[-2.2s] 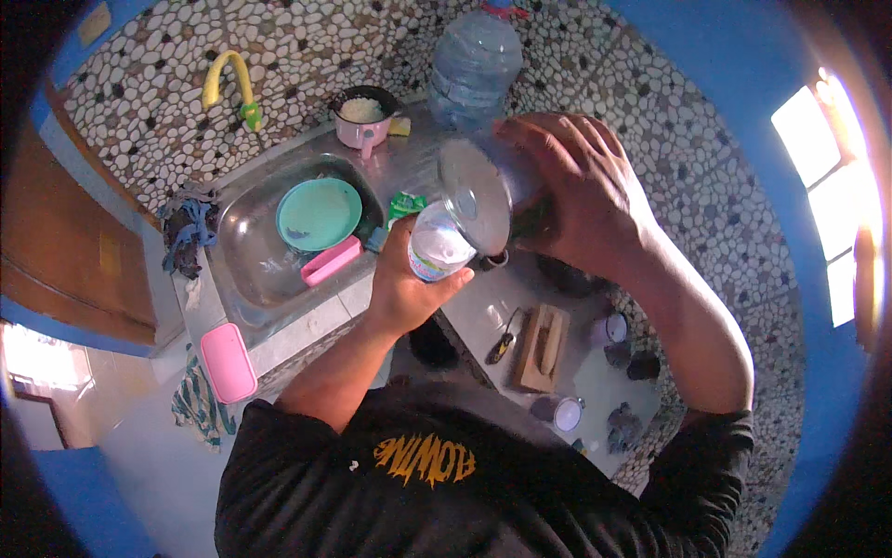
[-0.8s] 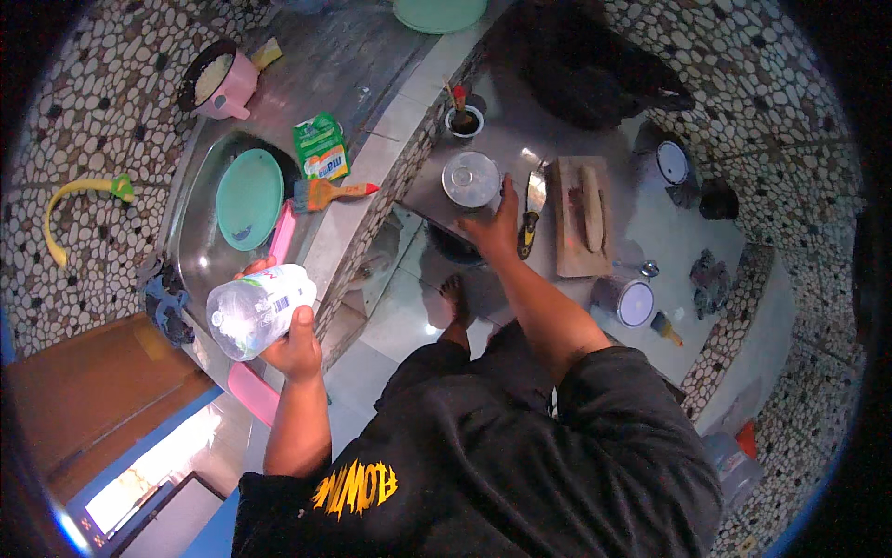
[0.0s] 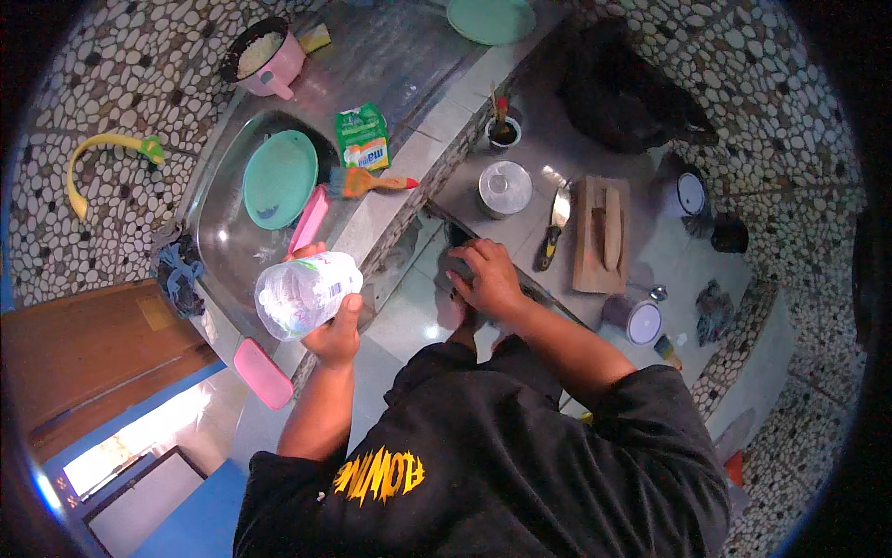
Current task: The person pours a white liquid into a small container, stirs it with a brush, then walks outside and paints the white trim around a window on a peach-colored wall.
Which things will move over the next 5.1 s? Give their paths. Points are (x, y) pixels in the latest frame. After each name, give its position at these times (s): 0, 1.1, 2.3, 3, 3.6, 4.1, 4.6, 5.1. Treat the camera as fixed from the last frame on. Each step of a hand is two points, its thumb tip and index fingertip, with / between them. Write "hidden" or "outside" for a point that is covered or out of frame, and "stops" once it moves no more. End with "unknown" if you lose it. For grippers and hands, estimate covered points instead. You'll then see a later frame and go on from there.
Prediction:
clear plastic cup: (305, 294) (322, 308) (321, 294) (328, 279) (301, 284) (303, 330) (311, 396) (252, 435)
left hand: (355, 295)/(287, 255) (371, 312)/(304, 273) (364, 302)/(311, 257) (374, 291)/(316, 241) (349, 289)/(297, 254) (343, 332)/(291, 299) (341, 404)/(300, 376) (275, 439)/(240, 420)
right hand: (455, 275)/(456, 251) (531, 142)/(528, 136) (501, 186)/(505, 178) (501, 196)/(508, 173) (536, 331)/(539, 311) (562, 381)/(573, 367) (552, 460)/(556, 453) (532, 472)/(537, 469)

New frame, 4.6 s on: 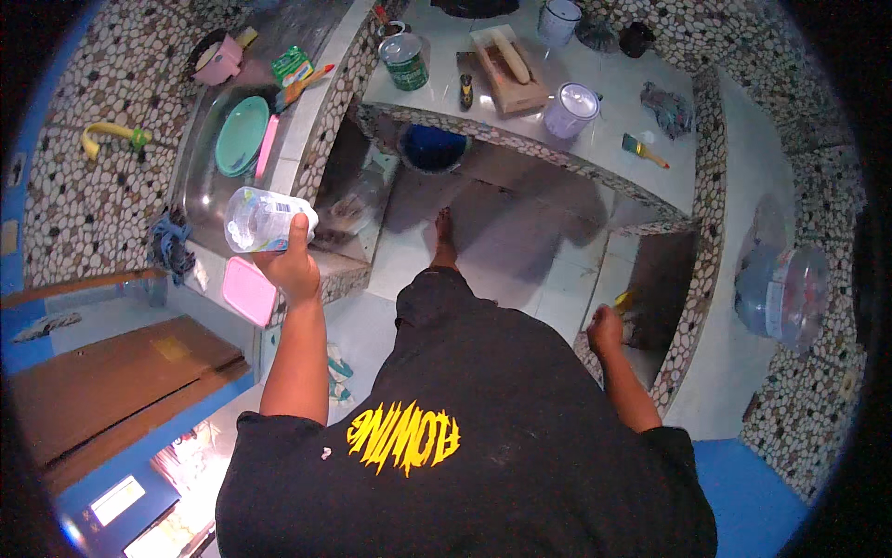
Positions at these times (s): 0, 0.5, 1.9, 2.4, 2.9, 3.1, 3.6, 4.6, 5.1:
clear plastic cup: (268, 220) (221, 300) (220, 312) (234, 314) (236, 289) (235, 252) (252, 240) (357, 325) (377, 340)
left hand: (295, 217)/(258, 206) (241, 293)/(210, 289) (247, 316)/(220, 286) (261, 315)/(229, 291) (261, 282)/(237, 268) (258, 244)/(235, 228) (283, 236)/(257, 223) (380, 312)/(342, 314) (395, 325)/(362, 334)
right hand: (595, 326)/(595, 317) (582, 354)/(586, 349) (494, 388)/(507, 387) (494, 354)/(509, 345) (520, 301)/(532, 298) (540, 275)/(550, 274) (555, 279)/(565, 279) (373, 207)/(369, 205) (359, 195)/(353, 196)

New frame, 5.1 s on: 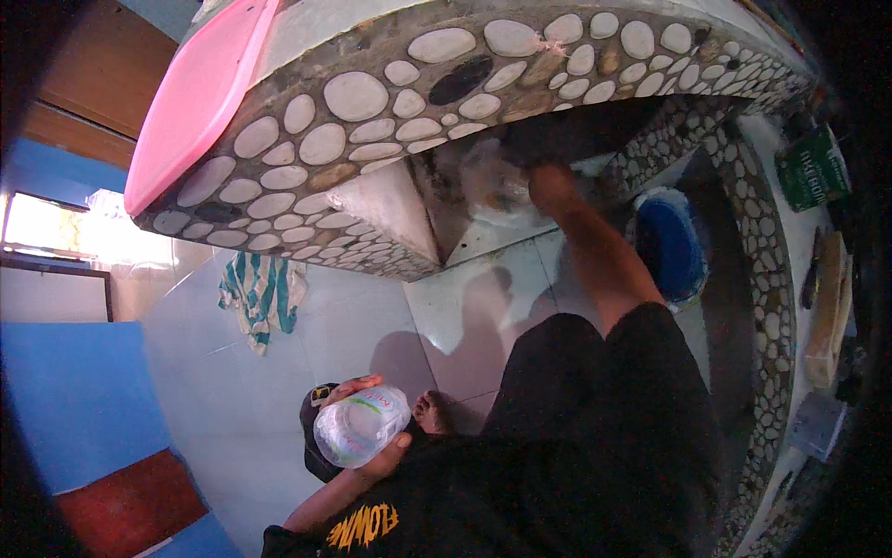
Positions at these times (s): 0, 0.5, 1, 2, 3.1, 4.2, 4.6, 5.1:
clear plastic cup: (361, 425) (376, 414) (385, 424) (365, 426) (409, 382) (501, 384) (505, 382) (507, 390)
pink plastic straw: hidden hidden hidden hidden (552, 231) (541, 308) (494, 324) (481, 306)
left hand: (415, 442)/(348, 381) (429, 431)/(365, 375) (437, 435)/(374, 386) (414, 433)/(357, 392) (454, 409)/(415, 345) (519, 423)/(498, 322) (518, 426)/(500, 326) (511, 434)/(499, 325)
right hand: (537, 185)/(529, 177) (554, 193)/(544, 181) (517, 177)/(518, 170) (506, 141)/(510, 138) (653, 253)/(653, 250) (533, 308)/(546, 286) (528, 331)/(512, 290) (518, 348)/(513, 321)

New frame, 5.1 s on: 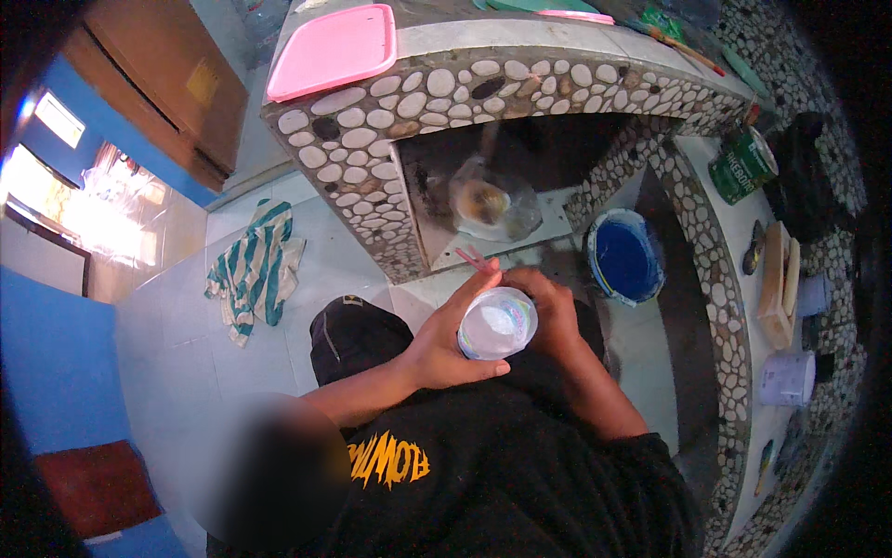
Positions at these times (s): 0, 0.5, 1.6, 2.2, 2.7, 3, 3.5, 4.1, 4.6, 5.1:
clear plastic cup: (498, 324) (499, 329) (476, 302) (470, 296) stops
pink plastic straw: (475, 259) (476, 268) (482, 300) (470, 299) (457, 287) (459, 286) hidden hidden hidden hidden
left hand: (502, 368)/(491, 268) (498, 375)/(498, 281) (494, 334)/(475, 254) (495, 323)/(473, 246) (496, 323)/(467, 240) (497, 322)/(466, 240) (498, 319)/(466, 239) (500, 320)/(471, 238) (498, 325)/(470, 243) (496, 322)/(464, 242)
right hand: (502, 304)/(499, 276) (523, 287)/(524, 264) (518, 308)/(507, 296) (496, 305)/(491, 298) (486, 294)/(473, 285) (490, 295)/(480, 283) (486, 278)/(478, 268) (495, 285)/(489, 274) (495, 288)/(490, 276) (504, 287)/(497, 278)

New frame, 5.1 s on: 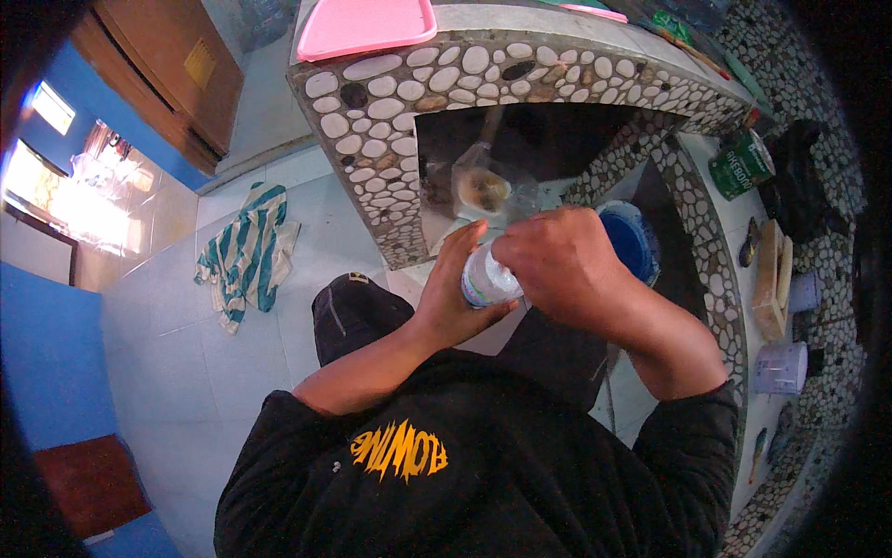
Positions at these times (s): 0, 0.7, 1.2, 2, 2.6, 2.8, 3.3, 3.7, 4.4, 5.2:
right hand: (522, 268)/(514, 259) (508, 270)/(503, 260) (514, 264)/(507, 252) (520, 275)/(516, 262) (510, 287)/(505, 276) (509, 294)/(504, 282) (501, 290)/(498, 279) (511, 277)/(509, 269) (505, 285)/(505, 271) (510, 277)/(508, 269)

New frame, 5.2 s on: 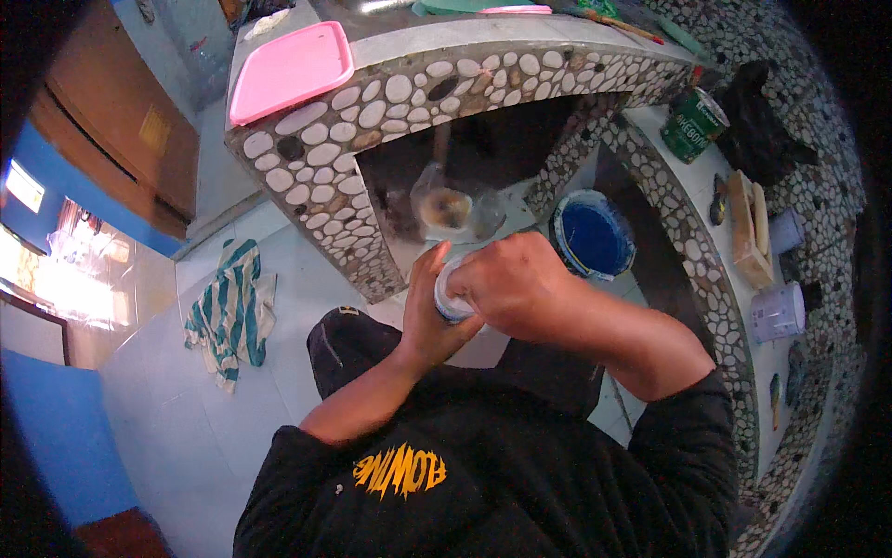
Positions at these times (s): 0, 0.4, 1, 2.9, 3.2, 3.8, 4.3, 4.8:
clear plastic cup: (452, 292) (457, 288) (458, 291) (449, 267) (452, 265) (459, 266) stops
pink plastic straw: hidden hidden hidden (488, 226) (479, 244) (488, 239) stops
left hand: (480, 312)/(445, 245) (484, 307)/(441, 238) (481, 310)/(442, 242) (473, 293)/(416, 230) (474, 291)/(420, 227) (479, 293)/(428, 229) stops
right hand: (477, 291)/(473, 283) (481, 288)/(475, 276) (481, 288)/(480, 278) (541, 215)/(533, 195) (520, 230)/(511, 217) (526, 232)/(518, 219) (528, 231)/(524, 220) (522, 231)/(518, 225)

